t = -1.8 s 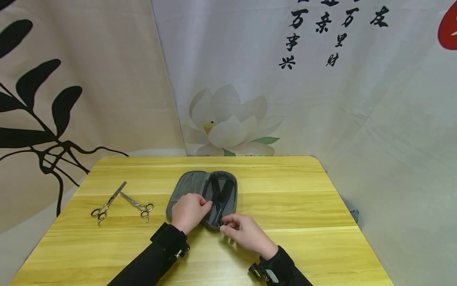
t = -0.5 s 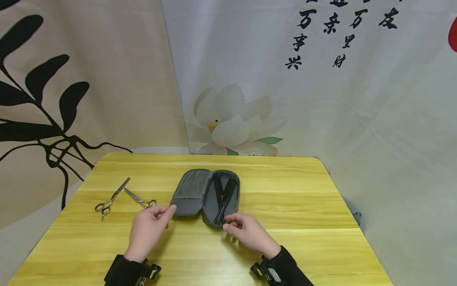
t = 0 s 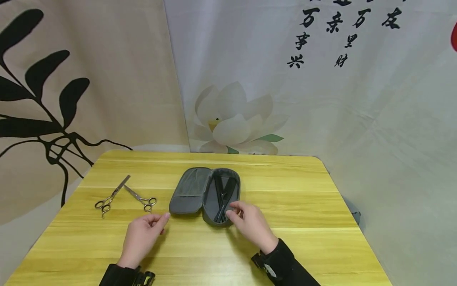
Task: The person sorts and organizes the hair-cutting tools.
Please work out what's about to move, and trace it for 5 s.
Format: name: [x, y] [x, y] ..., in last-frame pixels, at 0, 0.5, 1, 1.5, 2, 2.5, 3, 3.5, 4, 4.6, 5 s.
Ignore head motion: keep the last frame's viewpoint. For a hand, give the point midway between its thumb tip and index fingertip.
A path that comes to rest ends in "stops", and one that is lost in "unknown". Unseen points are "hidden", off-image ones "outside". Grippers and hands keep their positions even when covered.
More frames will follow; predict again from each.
left hand: [166, 218] [194, 218] [206, 218] [208, 219] [183, 222] [150, 211] [170, 204] [156, 205] [150, 208] stops
right hand: [224, 210] [211, 206] [208, 211] [209, 208] [239, 203] [263, 202] [262, 204] stops

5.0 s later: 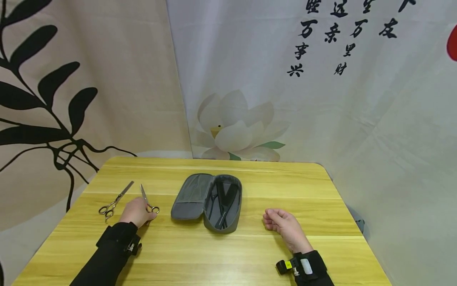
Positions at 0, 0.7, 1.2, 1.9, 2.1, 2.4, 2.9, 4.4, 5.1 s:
silver hair-cutting scissors: [147, 203] [145, 200] [147, 199] [146, 200] [147, 200] [145, 200] [147, 202] [199, 207] [206, 205]
left hand: [149, 212] [148, 216] [148, 215] [148, 213] [147, 212] [145, 212] [151, 210] [200, 220] [208, 219]

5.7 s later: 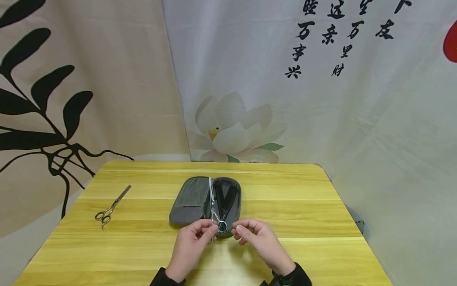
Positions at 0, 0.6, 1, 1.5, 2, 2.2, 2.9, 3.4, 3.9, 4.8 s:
silver hair-cutting scissors: [214, 210] [218, 213] [220, 213] [221, 214] [221, 215] [221, 215] [221, 216] [218, 218] [212, 224] [207, 225]
right hand: [232, 227] [226, 232] [226, 234] stops

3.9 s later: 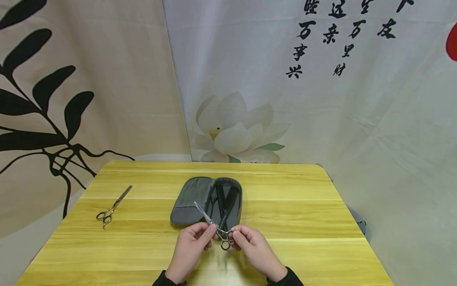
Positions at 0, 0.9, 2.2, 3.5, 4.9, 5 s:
silver hair-cutting scissors: [213, 225] [208, 226] [209, 228] [212, 230] [224, 216] [224, 216]
left hand: [214, 228] [211, 226] [211, 228] [214, 231] [172, 205] [173, 204]
right hand: [228, 235] [226, 237] [225, 245] [225, 248] [233, 235] [233, 235]

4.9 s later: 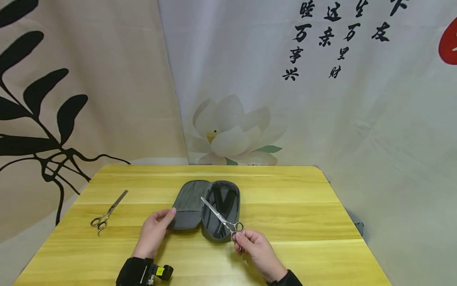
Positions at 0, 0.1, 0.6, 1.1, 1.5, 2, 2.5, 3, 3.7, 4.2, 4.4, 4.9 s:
gray zippered tool case: [205, 209] [205, 209] [206, 207] [212, 208] [213, 208] [217, 209] stops
silver hair-cutting scissors: [222, 219] [222, 220] [225, 218] [228, 216] [228, 216] [232, 215] [239, 218] [240, 230] [240, 236] [243, 235] [239, 237] [235, 235]
left hand: [169, 209] [170, 208] [178, 211] [190, 216] [191, 216] [199, 223] [201, 227] stops
right hand: [231, 239] [231, 239] [232, 237] [234, 234] [234, 234] [237, 232] [245, 235] [247, 245] [248, 254] [250, 251] [246, 253] [240, 251]

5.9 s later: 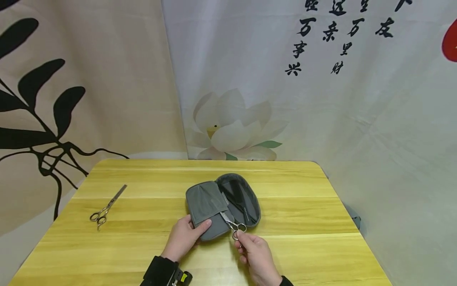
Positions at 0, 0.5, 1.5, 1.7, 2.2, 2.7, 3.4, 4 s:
left hand: [204, 222] [209, 217] [211, 214] stops

